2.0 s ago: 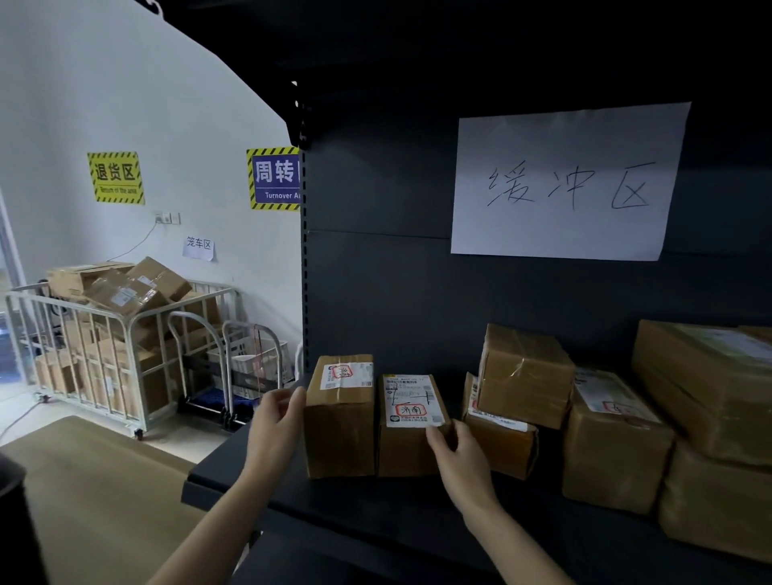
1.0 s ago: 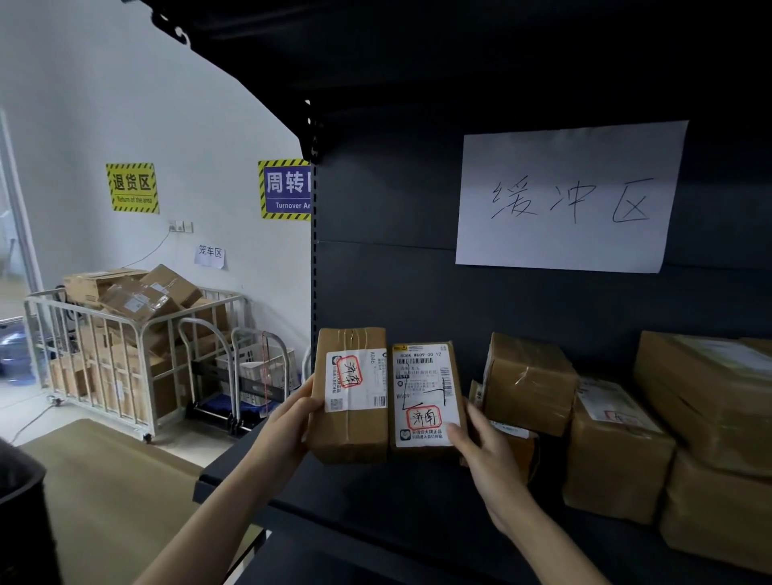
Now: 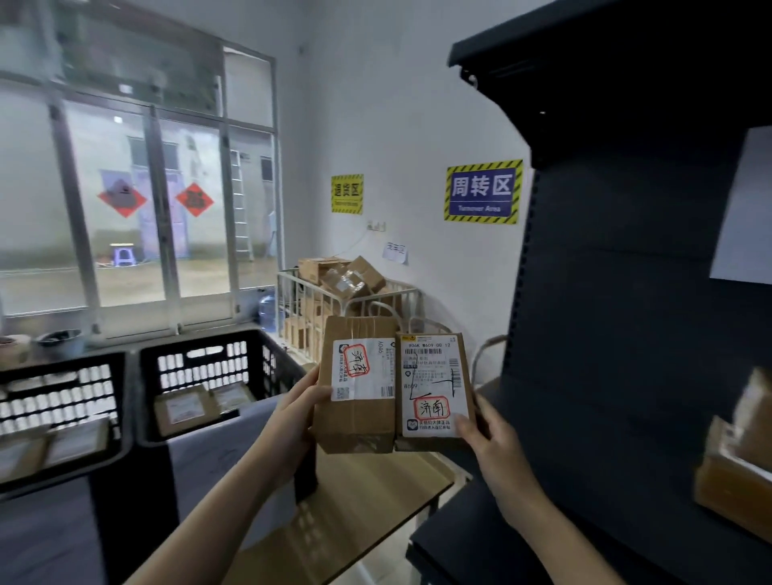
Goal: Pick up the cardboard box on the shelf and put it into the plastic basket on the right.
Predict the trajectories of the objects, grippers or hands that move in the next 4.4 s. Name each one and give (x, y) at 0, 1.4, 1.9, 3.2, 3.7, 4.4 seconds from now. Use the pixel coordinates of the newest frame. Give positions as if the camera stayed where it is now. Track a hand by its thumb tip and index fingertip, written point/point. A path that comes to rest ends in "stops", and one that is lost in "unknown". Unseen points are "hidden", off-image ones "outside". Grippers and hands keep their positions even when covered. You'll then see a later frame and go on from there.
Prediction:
taped brown box with sideways white label: (357, 384) (111, 347) (190, 344) (199, 442) stops
small brown box with scribbled white label: (433, 390) (177, 340) (236, 338) (239, 437) stops
left hand: (336, 389)/(345, 359) (89, 355)/(96, 338) (177, 347)/(168, 340) (198, 454)/(195, 453) (200, 453)/(181, 446) (198, 466)/(187, 430)
right hand: (451, 415)/(448, 395) (197, 353)/(194, 336) (249, 347)/(249, 335) (251, 450)/(249, 445) (248, 450)/(251, 428) (242, 453)/(232, 426)

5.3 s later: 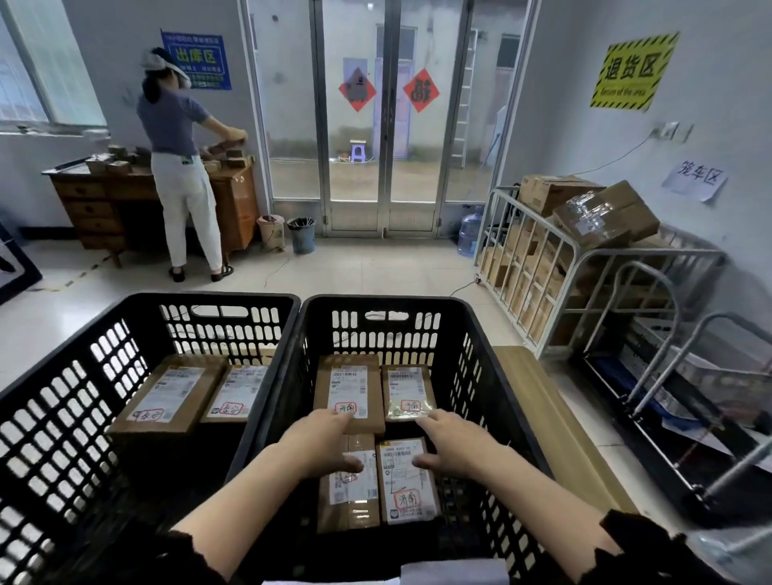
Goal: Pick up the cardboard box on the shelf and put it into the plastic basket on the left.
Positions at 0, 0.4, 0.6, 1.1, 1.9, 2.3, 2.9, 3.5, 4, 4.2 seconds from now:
left hand: (366, 464)/(354, 413) (366, 498)/(374, 438) (366, 564)/(381, 486) outside unknown
right hand: (407, 457)/(413, 419) (399, 486)/(417, 453) (409, 549)/(433, 500) outside unknown

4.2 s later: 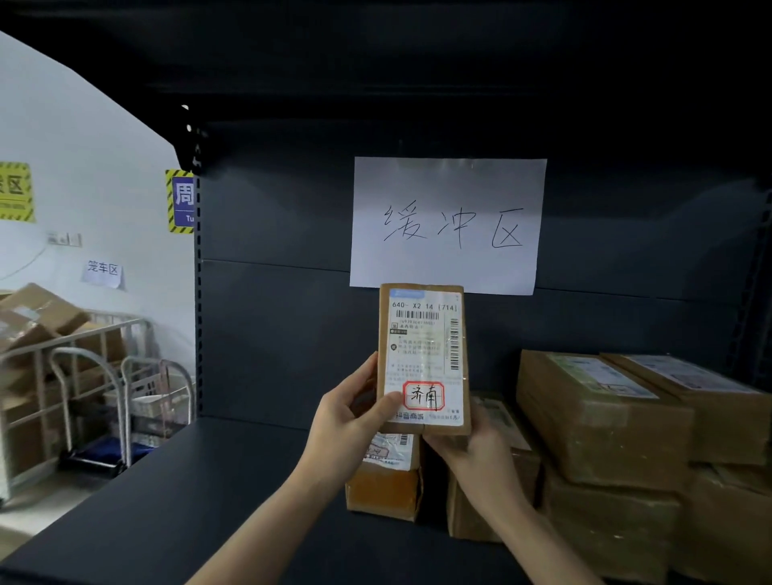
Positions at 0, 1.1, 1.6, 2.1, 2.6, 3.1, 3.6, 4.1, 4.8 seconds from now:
oblong brown box with long pale label: (423, 358) (270, 462) (265, 451) stops
wide brown box with yellow-striped label: (603, 416) (603, 416) (603, 416) (603, 416) (603, 416) (603, 416) (630, 432) (509, 416) (326, 471)
left hand: (405, 400)/(393, 352) (255, 427)/(227, 408) (406, 432)/(388, 396) (512, 444)/(493, 392) (547, 451)/(519, 399) (598, 456)/(557, 402) (634, 460)/(591, 404) (465, 478)/(459, 451) (295, 541)/(281, 469)
right hand: (421, 430)/(430, 391) (297, 481)/(317, 448) (468, 465)/(478, 420) (664, 479)/(680, 427) (713, 488)/(732, 442) (681, 467)/(692, 432) (717, 421)/(689, 428) (569, 518)/(579, 475) (357, 562)/(368, 472)

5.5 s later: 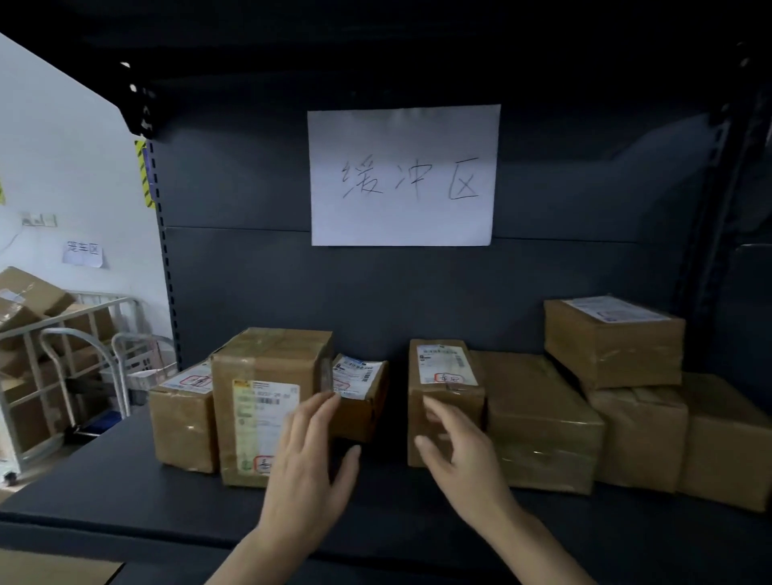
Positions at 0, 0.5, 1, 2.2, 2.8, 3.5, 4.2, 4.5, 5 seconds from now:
wide brown box with yellow-striped label: (273, 404) (273, 404) (273, 404) (276, 407) (325, 419) (315, 405) (251, 419) (103, 471) outside
narrow brown box with blue-topped label: (443, 396) (445, 399) (428, 373) (412, 419) (423, 428) (415, 403) (369, 397) (261, 420) outside
left hand: (357, 451)/(340, 398) (416, 379)/(418, 379) (405, 442)/(395, 391) (257, 458)/(250, 420) (287, 491)/(285, 438) (279, 445)/(272, 427) (213, 478)/(207, 463) (46, 555)/(33, 545) unknown
right hand: (414, 434)/(418, 389) (459, 385)/(467, 387) (447, 444)/(465, 391) (412, 477)/(423, 442) (429, 481)/(433, 449) (435, 437)/(436, 426) (396, 430)/(390, 420) (294, 453)/(283, 443) outside

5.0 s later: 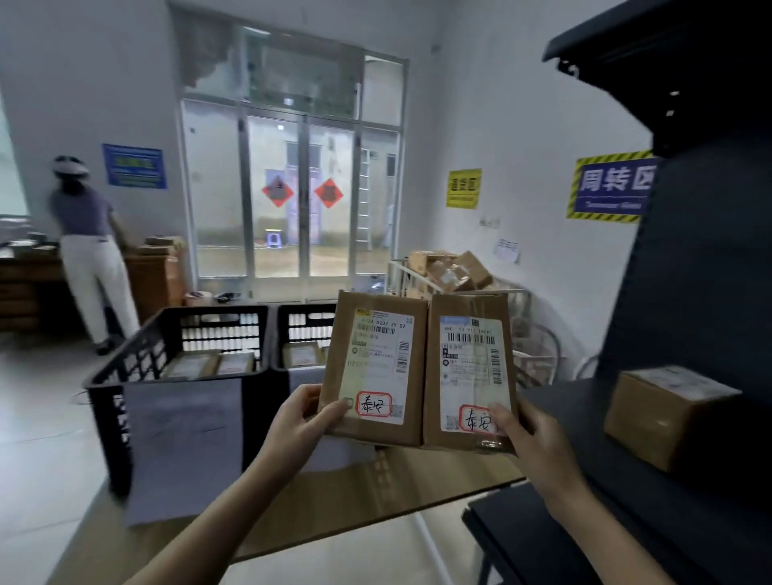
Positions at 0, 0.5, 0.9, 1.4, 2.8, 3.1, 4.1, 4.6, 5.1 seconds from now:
wide brown box with yellow-striped label: (374, 368) (194, 334) (108, 321) (139, 288) (169, 397) (173, 402) (173, 399) (173, 402) (169, 391)
narrow brown box with blue-topped label: (470, 370) (289, 330) (202, 312) (203, 284) (219, 394) (221, 395) (219, 390) (219, 392) (218, 379)
left hand: (343, 400)/(339, 389) (177, 368)/(171, 361) (86, 352)/(81, 349) (122, 312)/(118, 308) (151, 417)/(152, 417) (154, 419)/(154, 423) (157, 413)/(169, 388) (155, 409)/(171, 390) (177, 397)/(182, 368)
right hand: (490, 408)/(483, 406) (305, 354)/(301, 351) (216, 330)/(217, 330) (215, 296)/(214, 294) (226, 404)/(229, 406) (226, 404)/(230, 406) (217, 404)/(214, 386) (220, 406)/(213, 385) (210, 391)/(216, 371)

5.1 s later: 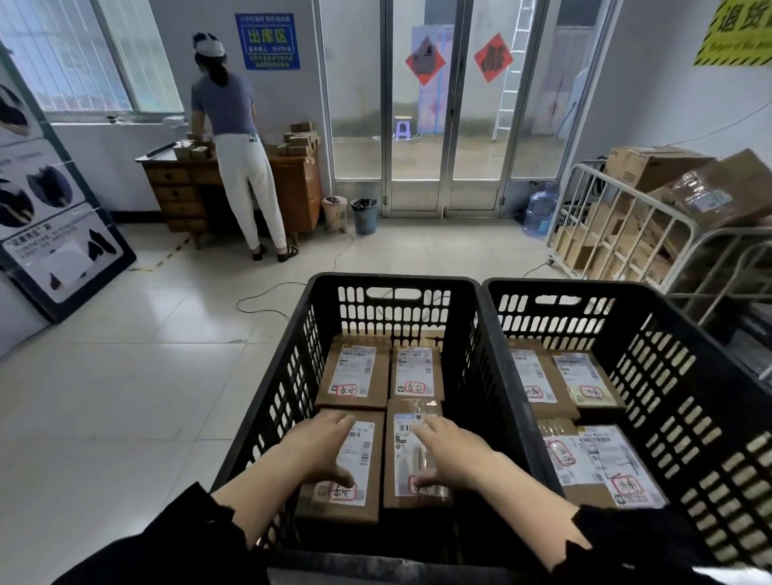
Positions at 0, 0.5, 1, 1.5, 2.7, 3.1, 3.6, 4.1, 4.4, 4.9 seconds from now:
left hand: (356, 482)/(356, 407) (366, 489)/(369, 416) outside/(494, 530) unknown
right hand: (408, 479)/(408, 419) (423, 491)/(434, 430) outside unknown

